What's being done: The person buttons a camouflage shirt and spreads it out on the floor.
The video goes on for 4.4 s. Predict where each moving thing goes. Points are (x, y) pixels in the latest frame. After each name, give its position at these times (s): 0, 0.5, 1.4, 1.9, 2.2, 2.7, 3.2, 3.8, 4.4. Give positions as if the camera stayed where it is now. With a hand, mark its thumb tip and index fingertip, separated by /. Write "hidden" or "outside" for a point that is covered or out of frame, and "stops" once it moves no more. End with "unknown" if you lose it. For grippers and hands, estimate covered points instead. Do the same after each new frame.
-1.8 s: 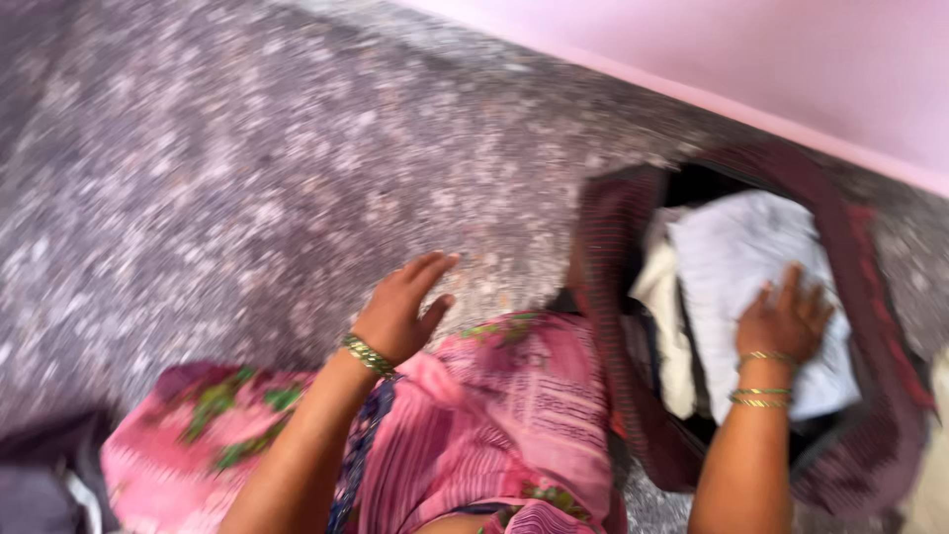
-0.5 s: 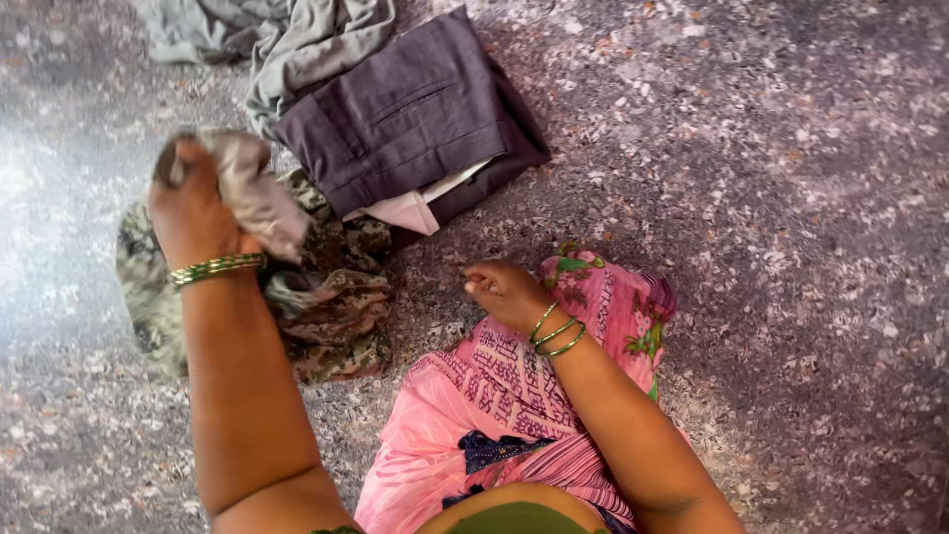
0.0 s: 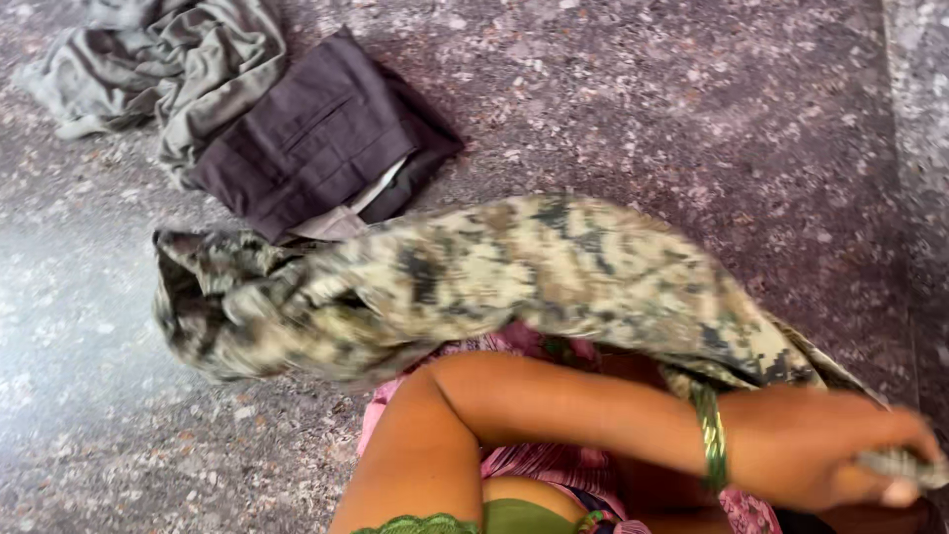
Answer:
camouflage shirt: (489, 282) (538, 297) (795, 276) (742, 275) (742, 275) (742, 275) (742, 275) (758, 284) (751, 277)
left hand: (877, 464)/(916, 419) (468, 314)/(450, 255) (837, 280)/(877, 252) (455, 250)/(453, 211) (450, 254)/(425, 230) (456, 267)/(429, 242) (447, 251)/(431, 238) (714, 307)/(725, 252) (686, 257)/(679, 243)
right hand: (644, 258)/(641, 219) (791, 335)/(784, 321) (722, 433)/(714, 432) (715, 418)/(710, 418) (715, 428)/(705, 431) (722, 432)/(704, 435) (710, 427)/(708, 425) (759, 423)/(769, 420) (754, 425)/(760, 423)

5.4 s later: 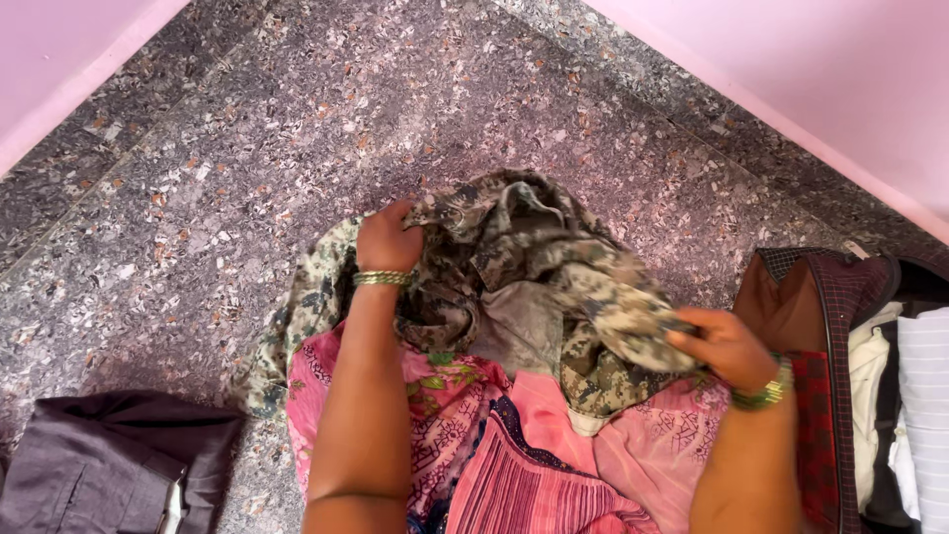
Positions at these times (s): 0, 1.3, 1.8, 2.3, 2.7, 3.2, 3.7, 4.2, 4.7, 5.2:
camouflage shirt: (489, 282) (520, 232) (516, 264) (523, 258) (529, 291) (537, 179) (524, 190) (527, 206) (531, 215) (526, 214)
left hand: (407, 231)/(405, 208) (443, 264)/(444, 226) (482, 271)/(467, 241) (481, 262)/(465, 245) (486, 259)/(479, 251) (483, 171)/(454, 140) (371, 249)/(353, 247) (473, 274)/(469, 249) (499, 308)/(495, 293) (520, 325)/(516, 310)
right hand: (673, 342)/(659, 333) (638, 301)/(634, 287) (604, 282)/(615, 273) (565, 269)/(575, 253) (622, 282)/(617, 280) (634, 201)/(645, 182) (573, 322)/(582, 290) (535, 370)/(516, 368) (670, 288)/(689, 270) (674, 295)/(720, 278)

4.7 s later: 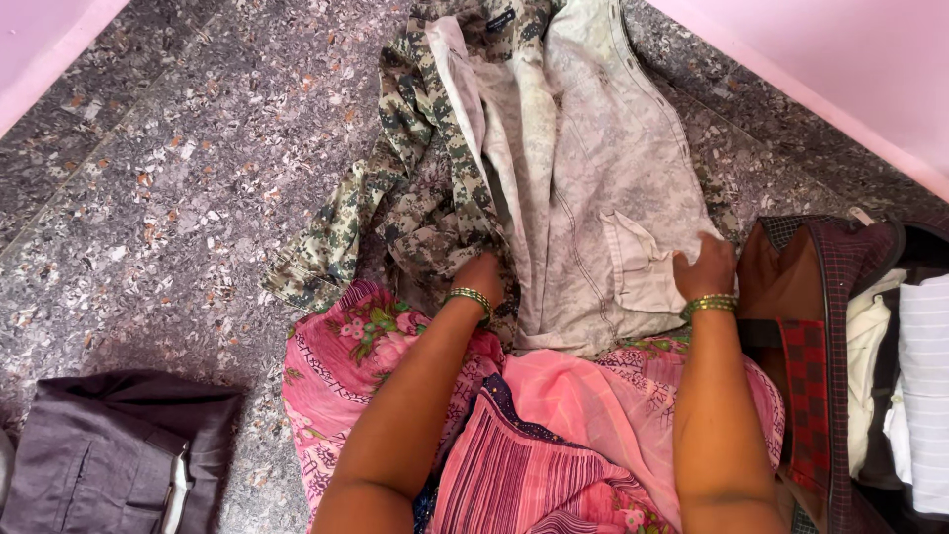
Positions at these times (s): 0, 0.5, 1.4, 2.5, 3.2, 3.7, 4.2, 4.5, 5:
camouflage shirt: (526, 185) (520, 184) (512, 197) (512, 203) (507, 216) (507, 221) (507, 225) stops
left hand: (496, 284)/(491, 268) (517, 301)/(513, 285) (504, 307)/(505, 296) (503, 305)/(506, 300) (497, 321)/(500, 316) (510, 322)/(506, 320) (526, 318)/(522, 315) stops
right hand: (671, 257)/(691, 238) (675, 263)/(724, 245) (597, 312)/(606, 304) (540, 312)/(548, 304) (551, 312)/(547, 302) (553, 313)/(541, 293) (560, 320)/(547, 298) (564, 320)/(548, 298) (553, 312)/(550, 303)

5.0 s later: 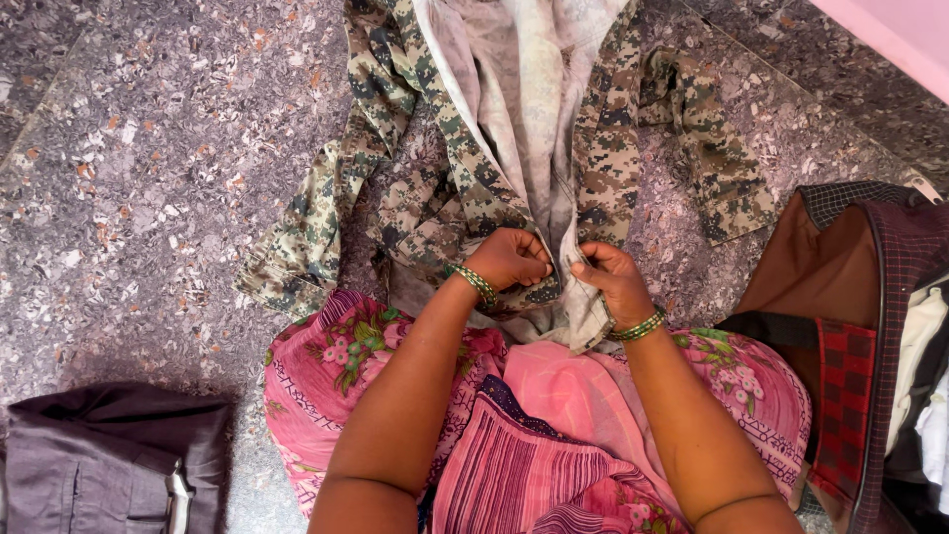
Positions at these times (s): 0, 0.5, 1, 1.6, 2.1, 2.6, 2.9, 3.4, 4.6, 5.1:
right hand: (576, 270)/(573, 258) (556, 280)/(569, 273) (562, 280)/(575, 270) (560, 278)/(571, 276) (562, 279)/(575, 273) (563, 286)/(577, 283) (556, 283)/(570, 282) (558, 281)/(571, 280) (549, 282)/(552, 271) (562, 276)/(561, 272)

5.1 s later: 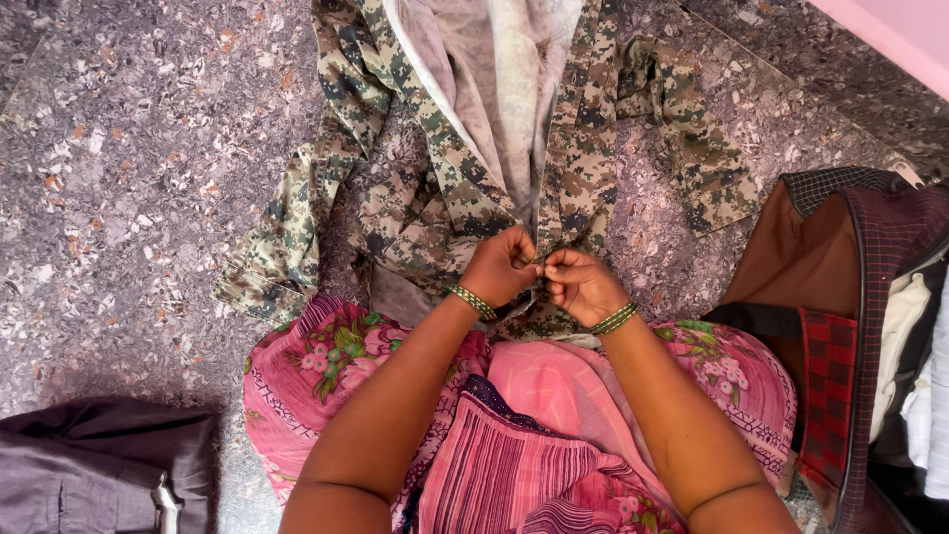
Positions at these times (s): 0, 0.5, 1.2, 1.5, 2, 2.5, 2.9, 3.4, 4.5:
left hand: (541, 269)/(528, 258) (527, 238)/(513, 224) (514, 235)/(508, 229) (490, 218)/(487, 209) (524, 245)/(523, 235) (502, 242)/(484, 233) (500, 252)/(499, 240) (504, 262)/(497, 249) (526, 246)/(525, 242)
right hand: (554, 266)/(553, 262) (500, 301)/(538, 256) (536, 275)/(543, 248) (563, 304)/(557, 281) (545, 332)/(549, 319) (543, 302)/(551, 292) (526, 254)/(523, 238) (515, 266)/(514, 243) (554, 247)/(560, 244)

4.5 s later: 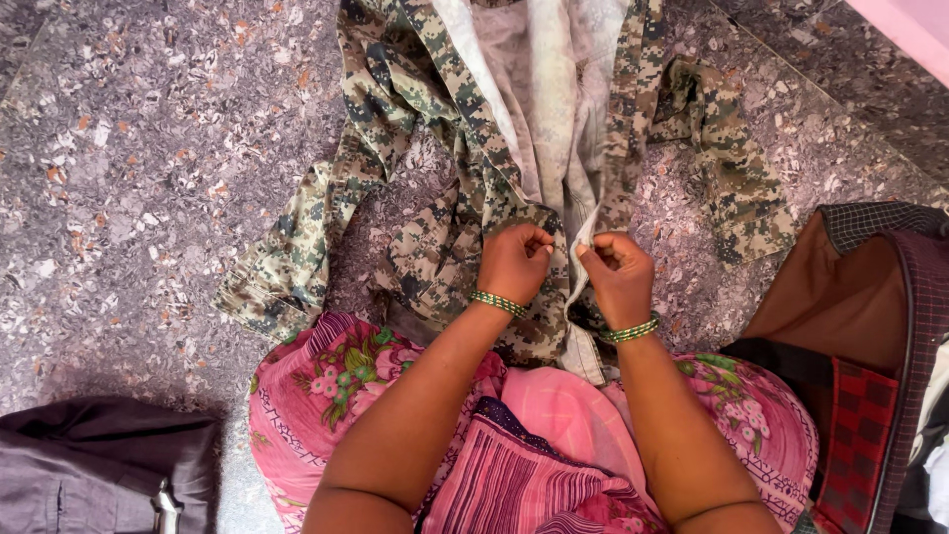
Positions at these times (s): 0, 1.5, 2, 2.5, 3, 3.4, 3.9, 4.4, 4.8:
left hand: (549, 248)/(548, 243) (550, 252)/(550, 248) (553, 256)/(546, 255) (546, 258)/(536, 263) (547, 258)/(536, 260) (554, 277)/(544, 268) (555, 310)/(546, 303) (547, 255)/(544, 240) (547, 247)/(542, 248)
right hand: (578, 251)/(584, 247) (572, 261)/(566, 253) (557, 265)/(560, 261) (555, 268)/(557, 263) (566, 264)/(566, 261) (580, 251)/(585, 248) (553, 259)/(564, 244) (554, 264)/(553, 253) (564, 265)/(559, 248)

